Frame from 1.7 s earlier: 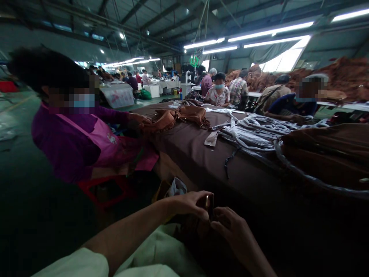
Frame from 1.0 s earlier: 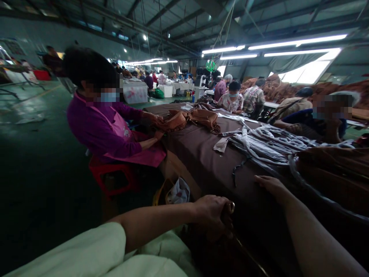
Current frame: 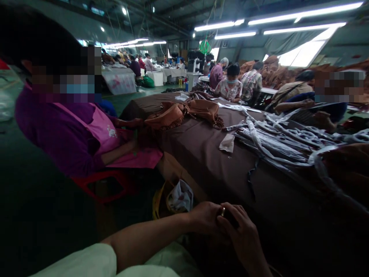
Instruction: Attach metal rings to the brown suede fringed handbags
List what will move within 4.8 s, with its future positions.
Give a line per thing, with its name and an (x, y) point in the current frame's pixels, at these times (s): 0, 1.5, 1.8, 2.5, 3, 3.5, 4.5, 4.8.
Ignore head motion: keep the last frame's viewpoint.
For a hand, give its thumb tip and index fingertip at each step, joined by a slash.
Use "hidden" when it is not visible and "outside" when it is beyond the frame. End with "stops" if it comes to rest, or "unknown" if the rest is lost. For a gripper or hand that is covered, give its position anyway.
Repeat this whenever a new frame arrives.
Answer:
brown suede fringed handbag: (216, 252) (222, 263) (220, 268) (224, 273) (223, 276) outside outside outside
gold metal ring: (223, 212) (229, 228) (226, 230) (230, 237) (226, 234) (230, 243) (232, 248) (232, 239)
left hand: (227, 245)/(226, 226) (229, 242)/(225, 228) (226, 245)/(225, 229) (231, 254)/(222, 235) (229, 262)/(225, 233) (231, 261)/(223, 240) (230, 254)/(222, 240) (232, 257)/(222, 236)
right hand: (222, 217)/(221, 207) (232, 228)/(231, 238) (221, 231)/(222, 243) (231, 233)/(232, 249) (220, 233)/(221, 245) (230, 241)/(233, 256) (235, 235)/(233, 250) (234, 241)/(231, 245)

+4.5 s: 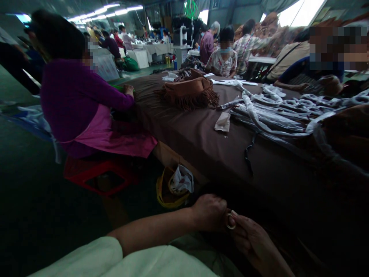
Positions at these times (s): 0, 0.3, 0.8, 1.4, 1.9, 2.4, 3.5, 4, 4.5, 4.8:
brown suede fringed handbag: (228, 252) (227, 250) (225, 250) (223, 251) (222, 250) (221, 252) (227, 260) (227, 258) (227, 260) (224, 261)
gold metal ring: (231, 221) (230, 213) (231, 214) (231, 215) (228, 217) (225, 223) (225, 225) (222, 225) (219, 229) (220, 231)
left hand: (229, 226)/(221, 215) (231, 228)/(221, 211) (229, 231)/(223, 213) (231, 230)/(222, 214) (229, 230)/(221, 214) (223, 234)/(218, 218) (223, 237)/(220, 223) (220, 238)/(219, 224) (221, 231)/(217, 220) (221, 231)/(217, 220)
right hand: (233, 211)/(231, 223) (232, 216)/(229, 219) (229, 217)/(229, 219) (233, 213)/(232, 225) (230, 219)/(227, 215) (226, 221)/(221, 213) (226, 220)/(222, 216) (227, 221)/(221, 217) (222, 226)/(219, 222) (221, 229)/(221, 241)

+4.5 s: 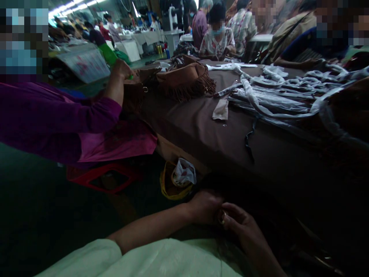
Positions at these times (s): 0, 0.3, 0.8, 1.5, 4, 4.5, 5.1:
brown suede fringed handbag: (231, 246) (228, 247) (228, 247) (218, 234) hidden hidden (235, 216)
gold metal ring: (222, 218) (222, 220) (225, 220) (223, 213) hidden hidden (226, 203)
plastic-wrapped brown strap: hidden hidden hidden hidden (247, 101) (268, 120) (300, 175)
right hand: (224, 216)/(221, 211) (223, 218)/(224, 230) (225, 219)/(223, 226) (220, 217)/(219, 217) (250, 97)/(248, 98) (240, 100)/(237, 102) (261, 144)/(265, 167)

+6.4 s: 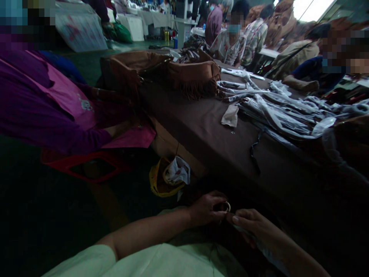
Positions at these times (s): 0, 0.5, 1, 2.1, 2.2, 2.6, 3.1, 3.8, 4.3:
gold metal ring: (226, 207) (225, 207) (225, 212) (224, 219) (223, 217) (222, 213) (221, 213) (221, 215) (223, 223)
plastic-wrapped brown strap: (259, 246) (253, 248) (253, 248) (253, 259) (253, 259) (250, 256) (246, 253) (246, 261) (253, 260)
left hand: (228, 217)/(231, 203) (228, 220)/(229, 204) (233, 230)/(228, 214) (225, 235)/(225, 220) (224, 229)/(225, 219) (220, 222)/(223, 215) (219, 221)/(223, 215) (221, 226)/(223, 220) (230, 240)/(224, 223)
right hand: (231, 216)/(238, 228) (231, 215)/(234, 226) (232, 217)/(234, 230) (231, 225)/(232, 237) (232, 225)/(233, 236) (227, 222)/(227, 233) (225, 222)/(224, 233) (227, 223)/(229, 236) (228, 223)/(232, 240)

